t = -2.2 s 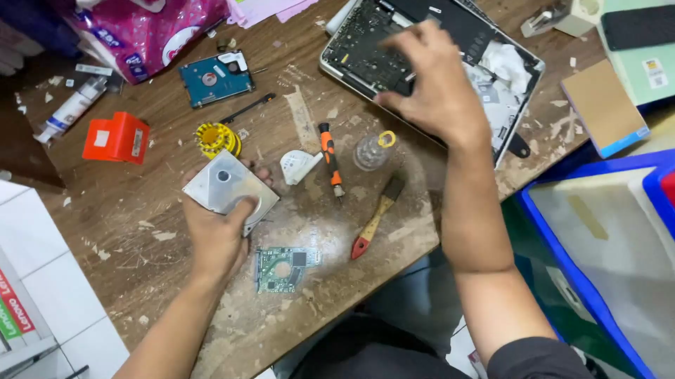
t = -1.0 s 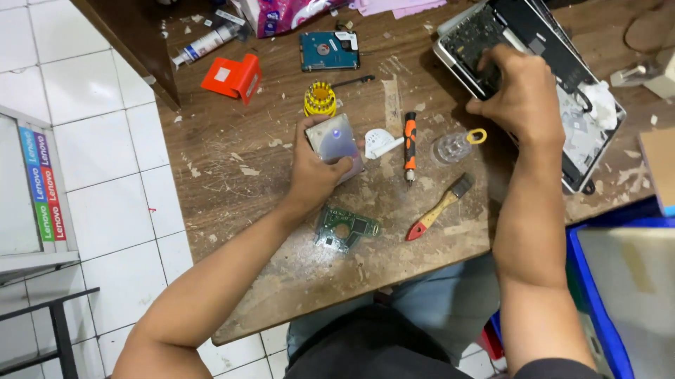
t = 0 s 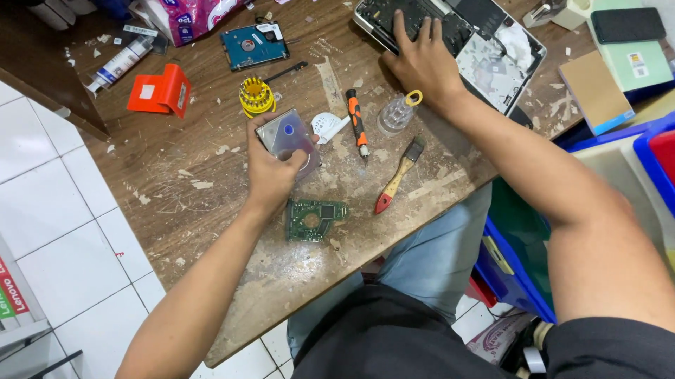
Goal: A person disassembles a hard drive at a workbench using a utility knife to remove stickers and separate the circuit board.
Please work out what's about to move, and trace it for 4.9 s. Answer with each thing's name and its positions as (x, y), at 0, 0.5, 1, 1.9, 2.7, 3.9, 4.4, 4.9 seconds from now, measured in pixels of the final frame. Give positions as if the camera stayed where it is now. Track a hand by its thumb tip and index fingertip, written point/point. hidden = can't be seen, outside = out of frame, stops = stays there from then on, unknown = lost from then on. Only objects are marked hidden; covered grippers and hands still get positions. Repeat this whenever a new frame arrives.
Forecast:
silver hard drive: (288, 142) (291, 145) (293, 146) (292, 149) (289, 144) (275, 128) (262, 120) (263, 123)
opened laptop with exposed internals: (454, 37) (470, 23) (469, 27) (466, 33) (444, 47) stops
blue-handled craft knife: hidden hidden (435, 64) hidden hidden (378, 89) (391, 117) (389, 128)
left hand: (307, 155)/(279, 118) (312, 153)/(284, 120) (308, 158)/(284, 121) (316, 152)/(287, 122) (295, 138)/(274, 113) (271, 129)/(238, 99) (300, 141)/(231, 91) (300, 140)/(233, 93)
right hand: (389, 61)/(390, 52) (424, 47)/(395, 34) (456, 25)/(451, 28) (410, 72)/(435, 76) unknown

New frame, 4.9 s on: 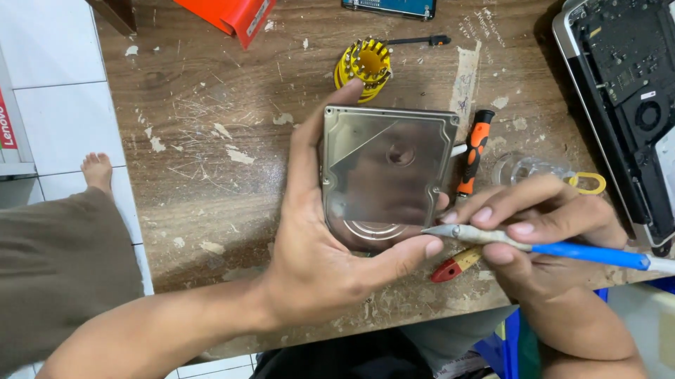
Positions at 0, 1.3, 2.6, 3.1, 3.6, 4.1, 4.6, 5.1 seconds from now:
silver hard drive: (386, 179) (392, 195) (384, 195) (389, 197) (393, 200) (396, 193) (397, 186) (398, 169)
blue-handled craft knife: (554, 248) (556, 280) (546, 282) (547, 290) (551, 292) (554, 284) (559, 262) (567, 258)
left hand: (438, 247)/(355, 92) (438, 257)/(354, 105) (435, 250)/(352, 125) (436, 257)/(362, 128) (437, 263)/(368, 128) (437, 261)/(378, 115) (428, 234)/(371, 117) (428, 224)/(367, 97)
right hand: (492, 253)/(521, 231) (508, 284)/(521, 270) (489, 272)/(513, 265) (487, 279)/(527, 276) (481, 289)/(529, 284) (521, 280)/(501, 253) (487, 261)/(526, 253) (505, 255)/(553, 247)

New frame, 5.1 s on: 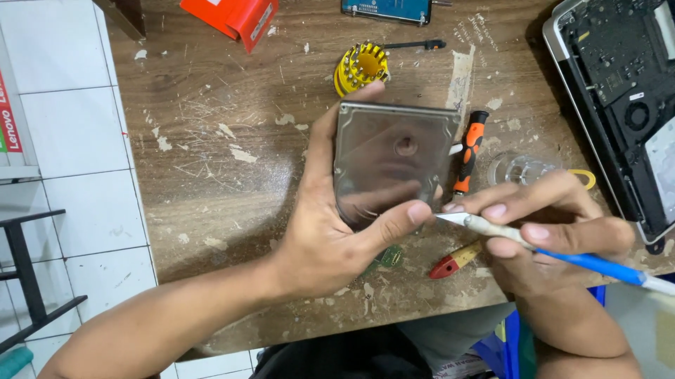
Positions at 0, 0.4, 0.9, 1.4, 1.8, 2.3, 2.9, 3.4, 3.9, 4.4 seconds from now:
silver hard drive: (393, 165) (383, 169) (381, 172) (389, 183) (392, 190) (395, 198) (389, 191) (378, 184) (377, 191) (383, 196)
blue-handled craft knife: (557, 251) (563, 251) (542, 248) (545, 250) (548, 257) (550, 267) (542, 258) (527, 262) (518, 273) (526, 278)
left hand: (423, 218)/(364, 99) (404, 207)/(346, 102) (411, 207)/(356, 106) (433, 246)/(370, 114) (432, 246)/(370, 126) (435, 254)/(376, 141) (432, 248)/(368, 124) (430, 235)/(357, 119) (425, 242)/(348, 139) (431, 249)/(354, 142)
right hand: (497, 248)/(541, 238) (495, 242)/(530, 235) (474, 241)/(502, 235) (476, 249)/(501, 240) (474, 259)/(485, 236) (506, 265)/(483, 242) (474, 254)/(485, 245) (468, 255)/(502, 247) (458, 266)/(511, 265) (486, 272)/(495, 252)

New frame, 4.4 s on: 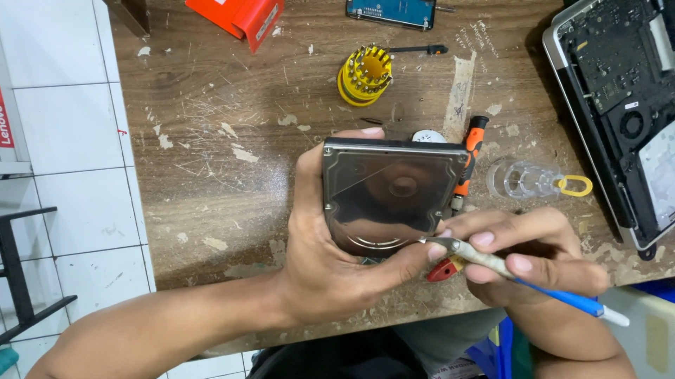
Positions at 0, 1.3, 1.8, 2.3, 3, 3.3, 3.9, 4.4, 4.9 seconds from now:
silver hard drive: (391, 196) (396, 165) (370, 130) (379, 131) (394, 149) (395, 151) (397, 164) (393, 161) (394, 158)
blue-handled craft knife: (527, 280) (565, 227) (539, 193) (424, 210) (455, 275) stops
left hand: (437, 250)/(363, 141) (422, 205)/(377, 106) (376, 159)/(344, 78) (378, 151)/(348, 67) (394, 163)/(389, 117) (397, 169)/(391, 118) (394, 191)/(400, 143) (387, 173)/(390, 131) (391, 175)/(392, 129)
right hand: (489, 273)/(498, 254) (490, 211)/(516, 203) (436, 185)/(470, 146) (405, 212)/(400, 162) (405, 182)/(402, 187) (406, 184)/(404, 187) (407, 194)/(408, 195) (412, 191)/(407, 187) (403, 193)/(406, 199)

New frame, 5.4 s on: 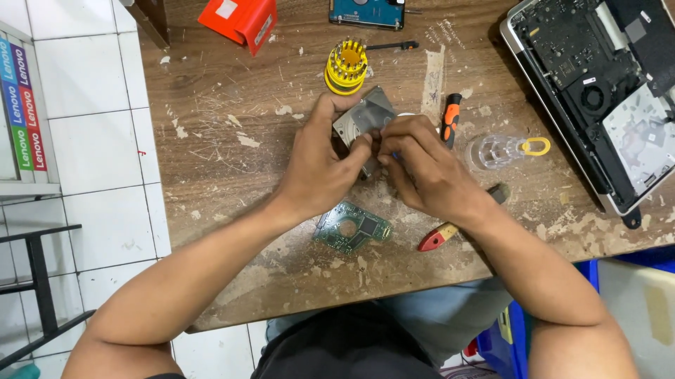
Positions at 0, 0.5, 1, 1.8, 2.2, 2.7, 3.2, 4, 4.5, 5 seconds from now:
silver hard drive: (368, 126) (368, 123) (372, 119) (367, 124) (366, 118) (366, 120) (371, 122) (371, 126) (375, 125) (396, 139)
left hand: (367, 139)/(365, 98) (366, 135)/(362, 95) (375, 140)/(365, 100) (373, 146)/(367, 110) (362, 133)/(357, 100) (363, 131)/(361, 99) (363, 143)/(366, 110) (367, 145)/(372, 117) (367, 128)/(371, 92) (381, 152)/(384, 100)
right hand: (381, 155)/(379, 154) (388, 147)/(386, 146) (385, 151)/(387, 154) (384, 150)/(382, 157) (389, 145)/(379, 148) (382, 152)/(378, 150) (382, 153)/(378, 152) (378, 158)/(377, 153) (413, 137)/(408, 129) (416, 166)/(418, 155)

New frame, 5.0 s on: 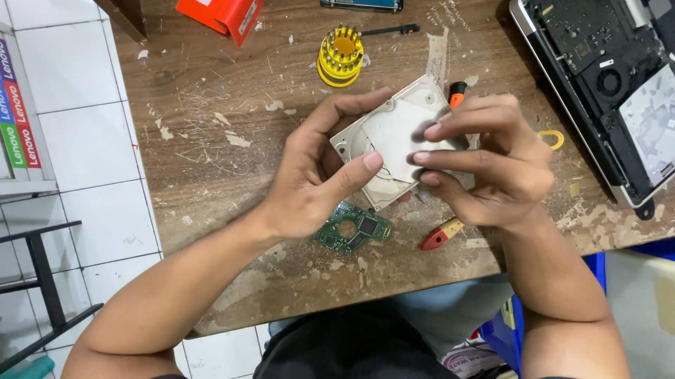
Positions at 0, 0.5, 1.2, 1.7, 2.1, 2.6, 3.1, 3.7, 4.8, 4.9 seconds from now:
silver hard drive: (395, 142) (388, 122) (378, 111) (375, 116) (362, 149) (348, 160) (347, 168) stops
left hand: (378, 159)/(381, 98) (384, 151)/(379, 89) (380, 139)/(366, 81) (368, 131)/(365, 81) (368, 130)/(351, 71) (361, 141)/(342, 123) (334, 159)/(342, 141) (335, 148)/(329, 149) (339, 161)/(337, 140) (341, 156)/(340, 147)
right hand: (418, 171)/(420, 159) (392, 164)/(399, 145) (396, 140)/(393, 132) (412, 135)/(405, 120) (381, 154)/(385, 104) (363, 171)/(360, 119) (380, 160)/(382, 137) (350, 169)/(352, 146) (355, 180)/(356, 154) (355, 183)/(358, 154)

